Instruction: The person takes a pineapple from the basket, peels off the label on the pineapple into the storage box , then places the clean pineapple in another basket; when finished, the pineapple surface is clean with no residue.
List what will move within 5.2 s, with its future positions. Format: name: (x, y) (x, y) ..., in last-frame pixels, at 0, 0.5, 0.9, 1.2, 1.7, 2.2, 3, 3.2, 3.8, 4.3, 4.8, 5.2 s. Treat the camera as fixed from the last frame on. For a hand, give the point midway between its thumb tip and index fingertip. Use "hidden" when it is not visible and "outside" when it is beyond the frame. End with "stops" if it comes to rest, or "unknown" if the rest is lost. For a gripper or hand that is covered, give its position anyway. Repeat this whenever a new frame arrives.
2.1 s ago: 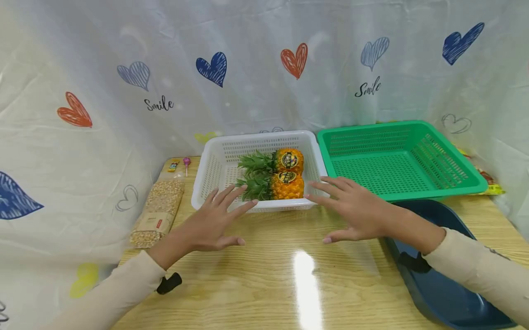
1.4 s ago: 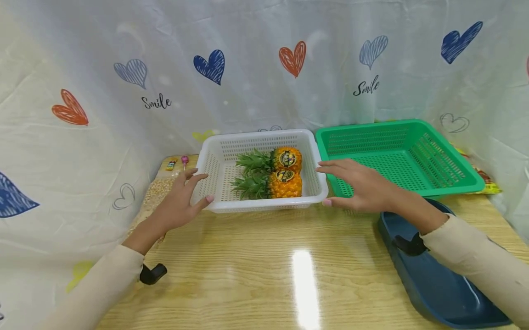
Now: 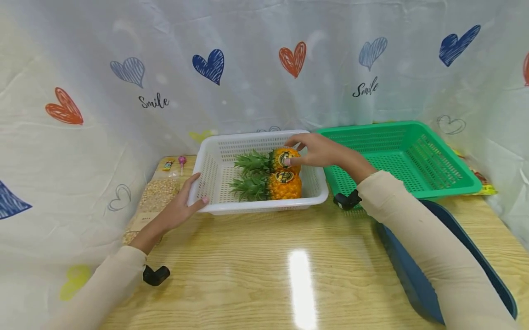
small pineapple with green crown: (277, 160) (276, 161) (275, 160) (275, 160) (274, 159) (273, 159) (273, 158) (273, 156) (275, 145) (284, 140) (296, 140) (304, 146)
round black and gold label: (285, 159) (285, 159) (283, 158) (283, 155) (283, 153) (283, 154) (283, 153) (283, 150) (287, 140) (298, 134) (311, 135) (318, 140)
right hand: (283, 154) (278, 156) (277, 159) (276, 157) (276, 158) (277, 157) (276, 156) (276, 154) (281, 144) (290, 139) (302, 140) (310, 143)

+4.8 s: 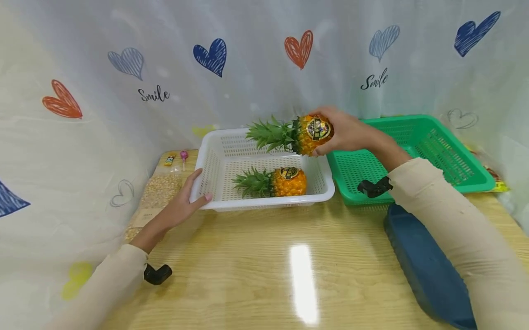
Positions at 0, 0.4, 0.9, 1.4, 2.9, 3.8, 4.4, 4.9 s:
small pineapple with green crown: (303, 135) (310, 141) (324, 154) (333, 165) (321, 231) (314, 240) stops
round black and gold label: (318, 129) (326, 135) (344, 148) (352, 157) (338, 224) (329, 234) stops
right hand: (308, 135) (316, 138) (330, 151) (336, 161) (326, 227) (320, 239) stops

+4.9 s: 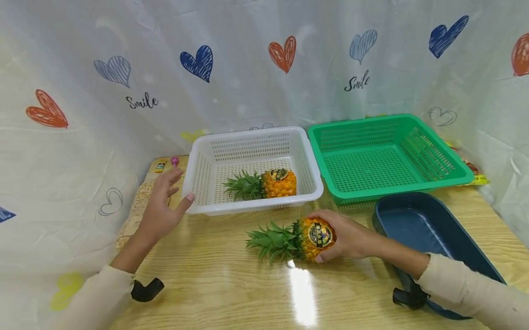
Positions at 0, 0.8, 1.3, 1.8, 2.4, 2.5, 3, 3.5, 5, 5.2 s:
left hand: (186, 183) (272, 228) (288, 235) stops
right hand: (309, 238) (308, 239) (306, 238) (305, 235) (315, 225) (316, 224) (311, 220) (306, 221) (305, 227) (305, 228)

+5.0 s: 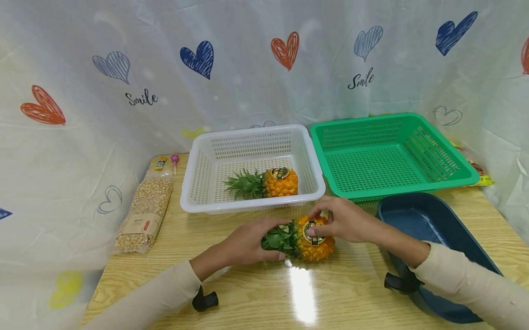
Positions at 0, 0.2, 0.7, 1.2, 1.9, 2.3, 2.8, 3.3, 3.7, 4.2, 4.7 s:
round black and gold label: (314, 233) (314, 233) (314, 233) (314, 233) (317, 233) (319, 232) (320, 224) (340, 220) (368, 222) (389, 229) (405, 226)
right hand: (307, 227) (307, 228) (305, 229) (306, 231) (309, 226) (315, 230) (321, 225) (334, 217) (361, 217) (382, 222) (400, 218)

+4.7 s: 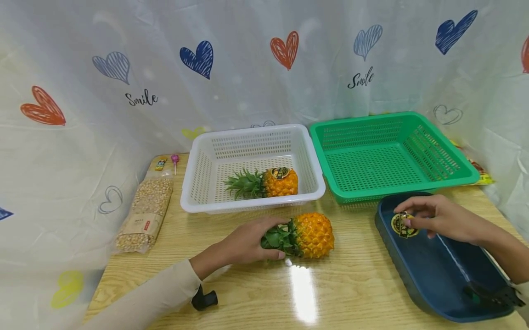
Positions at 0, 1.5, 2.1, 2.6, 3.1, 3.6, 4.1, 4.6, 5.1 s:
round black and gold label: (405, 225) (393, 222) stops
right hand: (400, 217) (391, 214) (396, 210) (377, 216) (330, 223) (315, 226) (302, 231) stops

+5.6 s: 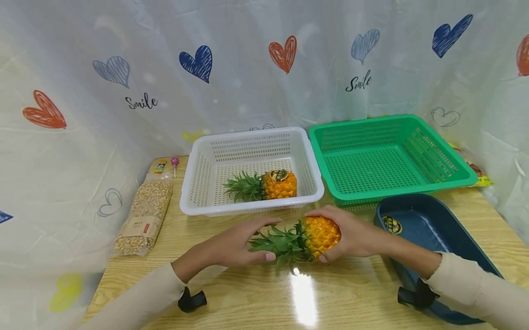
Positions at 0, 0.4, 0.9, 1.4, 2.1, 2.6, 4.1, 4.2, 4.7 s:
small pineapple with green crown: (309, 239) (324, 235) (345, 229) (363, 220) (381, 193) (385, 176) (382, 146) (380, 145) (379, 142)
left hand: (277, 237) (269, 237) (251, 231) (238, 219) (235, 204) (237, 210) unknown
right hand: (311, 238) (325, 233) (348, 226) (365, 214) (383, 187) (386, 171) (385, 139) stops

